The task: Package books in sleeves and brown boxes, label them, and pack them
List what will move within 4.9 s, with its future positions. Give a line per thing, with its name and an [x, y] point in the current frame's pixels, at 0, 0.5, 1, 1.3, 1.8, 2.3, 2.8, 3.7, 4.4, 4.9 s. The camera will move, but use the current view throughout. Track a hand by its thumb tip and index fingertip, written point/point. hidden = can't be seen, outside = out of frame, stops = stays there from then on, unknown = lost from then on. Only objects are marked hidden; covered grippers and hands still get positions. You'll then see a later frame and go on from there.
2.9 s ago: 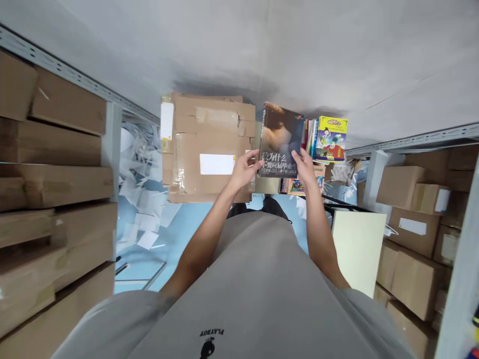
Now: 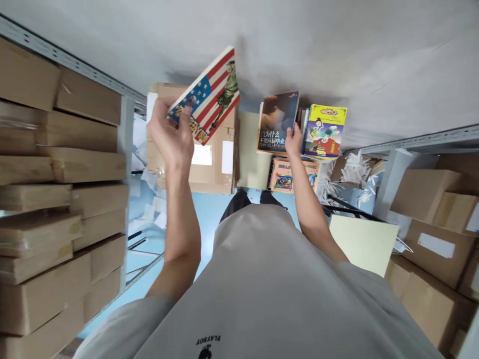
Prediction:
dark-covered book: [294, 126] [277, 129] stops
American flag cover book: [208, 98] [210, 153] [232, 159] [230, 160] [245, 177] [312, 269] [359, 307] [356, 323] [352, 326] [370, 337]
left hand: [188, 104]/[184, 106] [189, 133]/[194, 122] [209, 186]/[218, 167] [211, 185]/[218, 168] [218, 187]/[231, 178] [301, 270]/[298, 257] [359, 320]/[347, 299] [363, 338]/[350, 312] [360, 339]/[346, 312] [355, 355]/[357, 337]

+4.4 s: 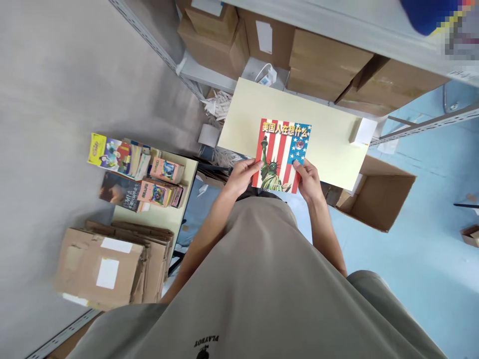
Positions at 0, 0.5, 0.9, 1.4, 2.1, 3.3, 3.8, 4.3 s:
American flag cover book: [281, 157] [287, 140] [285, 150] [274, 163] [276, 160] [256, 132] [246, 116] [250, 108]
left hand: [266, 160]/[269, 160] [286, 168]/[283, 157] [271, 154]/[269, 158] [260, 158]/[256, 155] [252, 158]/[255, 149] [258, 151]/[250, 138] [234, 134]/[233, 127] [232, 131]/[236, 126]
right hand: [295, 159]/[287, 158] [282, 157]/[279, 152] [298, 155]/[291, 152] [287, 165]/[285, 162] [296, 159]/[290, 151] [253, 150]/[256, 144] [244, 109]/[249, 116] [257, 114]/[262, 116]

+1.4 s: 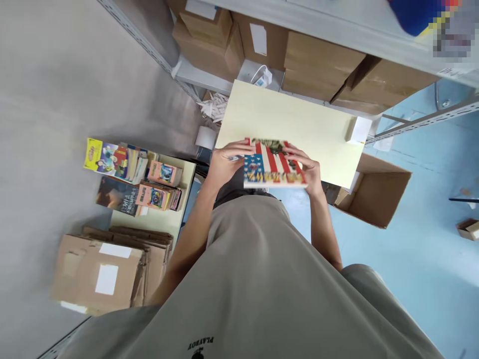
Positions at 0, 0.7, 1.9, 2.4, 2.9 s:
American flag cover book: [272, 164] [274, 161] [254, 134] [243, 118] [247, 110]
left hand: [258, 159]/[254, 156] [250, 159]/[253, 150] [256, 153]/[247, 139] [232, 136]/[230, 129] [229, 133]/[233, 128]
right hand: [284, 165]/[282, 163] [294, 159]/[288, 152] [251, 151]/[254, 146] [241, 111]/[246, 118] [254, 115]/[259, 117]

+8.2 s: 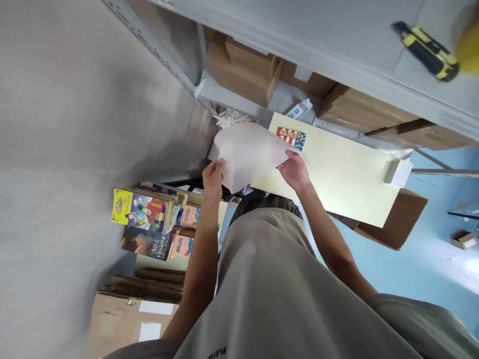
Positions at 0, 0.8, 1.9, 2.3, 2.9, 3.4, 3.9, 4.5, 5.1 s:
American flag cover book: [289, 148] [289, 148] [289, 148] [287, 148] [296, 143] [354, 155] [332, 182] [329, 181] [323, 179]
translucent wrapping sheet: [251, 155] [318, 178] [309, 178] [307, 180] [307, 180] [308, 177] [310, 176] [304, 176] [304, 175]
right hand: [284, 152]/[283, 149] [353, 197]/[348, 197] [320, 179]/[317, 176] [288, 170]/[285, 170] [285, 170]/[286, 171] [319, 175]/[316, 176] [346, 188]/[342, 189] [349, 193]/[348, 195] [351, 193]/[352, 196]

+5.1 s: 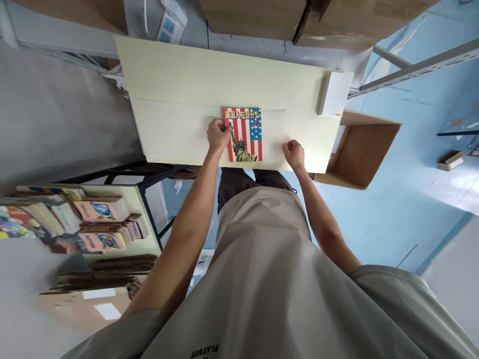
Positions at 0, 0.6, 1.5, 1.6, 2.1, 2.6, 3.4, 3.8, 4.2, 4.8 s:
American flag cover book: [243, 134] [243, 134] [244, 132] [244, 131] [239, 129] [224, 129] [208, 130] [206, 131] [206, 135] [201, 133]
translucent wrapping sheet: [212, 134] [202, 132] [197, 129] [196, 129] [190, 129] [182, 138] [176, 128] [176, 128] [181, 132] [182, 135]
left hand: [234, 121]/[228, 123] [233, 122]/[226, 122] [233, 146]/[227, 135] [232, 143]/[225, 134] [253, 155]/[254, 136] [221, 152]/[226, 144] [212, 155]/[213, 159] [193, 141]/[189, 136] [189, 135]/[192, 125] unknown
right hand: [283, 143]/[285, 147] [239, 141]/[238, 143] [258, 124]/[261, 128] unknown

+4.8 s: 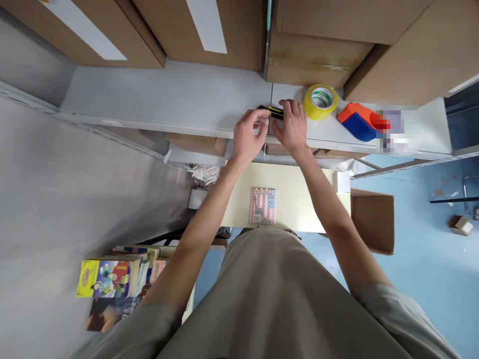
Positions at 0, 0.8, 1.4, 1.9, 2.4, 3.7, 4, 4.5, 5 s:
yellow and black utility knife: [274, 113] [275, 204] [257, 199] [255, 200] [254, 199] [253, 197] [254, 198] [253, 209] [252, 220]
left hand: [265, 120]/[269, 114] [251, 212]/[255, 200] [249, 203]/[252, 193] stops
right hand: [272, 116]/[275, 104] [270, 206]/[273, 199] [252, 200]/[257, 190] [251, 202]/[255, 191] [251, 201]/[255, 191] [250, 203]/[254, 194] [250, 205]/[254, 195] [251, 220]/[253, 207] [252, 234]/[252, 217]

